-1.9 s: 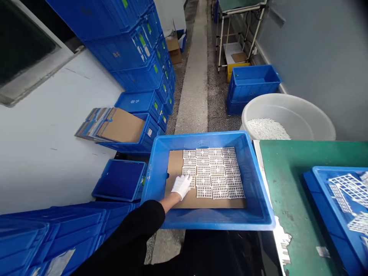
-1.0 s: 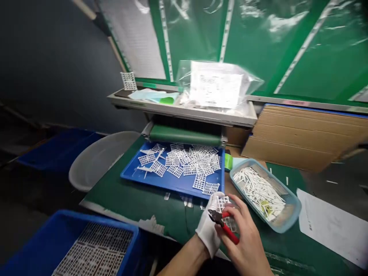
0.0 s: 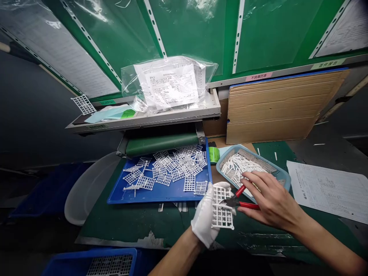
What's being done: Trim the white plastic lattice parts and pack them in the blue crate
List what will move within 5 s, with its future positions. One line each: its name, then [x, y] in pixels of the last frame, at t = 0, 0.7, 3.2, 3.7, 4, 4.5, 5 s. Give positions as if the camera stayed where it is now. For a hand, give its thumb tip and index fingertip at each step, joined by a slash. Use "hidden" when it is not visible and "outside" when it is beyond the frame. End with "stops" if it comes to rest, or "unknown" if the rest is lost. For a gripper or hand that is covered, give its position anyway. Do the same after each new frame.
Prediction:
red-handled cutters: [236, 202] [255, 186] hidden hidden hidden [189, 196] [194, 208]
white plastic lattice: [222, 207] [246, 185] outside hidden hidden hidden hidden
white plastic lattice: hidden hidden hidden hidden [168, 178] [170, 208] [183, 221]
left hand: [211, 183]/[228, 187] [231, 166]/[248, 173] outside [171, 183]/[173, 181] [169, 178]/[167, 183] [169, 200]/[168, 208] [185, 193]/[204, 197]
right hand: [241, 207]/[242, 181] [255, 190]/[265, 184] unknown

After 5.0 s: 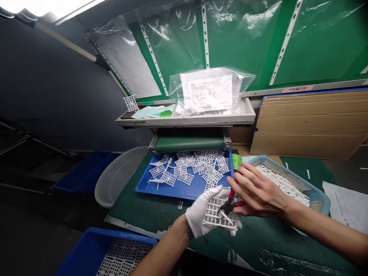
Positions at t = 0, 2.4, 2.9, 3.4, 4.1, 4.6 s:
red-handled cutters: [230, 204] hidden hidden [247, 213] [208, 194] [223, 206]
white plastic lattice: [220, 213] outside hidden hidden hidden hidden
white plastic lattice: hidden hidden hidden [184, 166] [191, 188] [206, 209]
left hand: [223, 187]/[241, 195] outside [210, 176]/[205, 174] [192, 170]/[194, 167] [186, 186]/[185, 186] [202, 193]/[210, 182]

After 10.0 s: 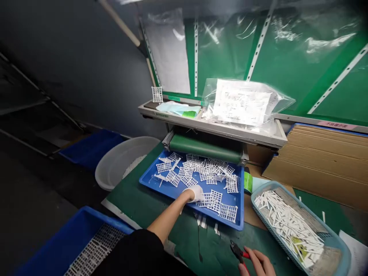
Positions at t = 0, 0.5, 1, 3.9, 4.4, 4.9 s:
red-handled cutters: hidden [237, 220] [250, 227] hidden outside [219, 250]
white plastic lattice: [204, 199] [237, 213] [261, 240] hidden outside hidden
white plastic lattice: hidden hidden hidden hidden outside [194, 248]
left hand: [210, 195]/[205, 194] [225, 208]/[225, 212] [243, 208]/[250, 209] unknown

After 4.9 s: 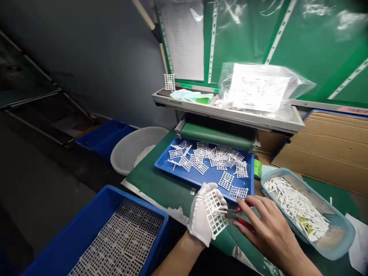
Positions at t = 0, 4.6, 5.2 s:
red-handled cutters: [237, 215] hidden [236, 194]
white plastic lattice: hidden [199, 169] [231, 187]
left hand: [207, 184]/[214, 187] [194, 172]/[196, 172] [225, 189]/[224, 172]

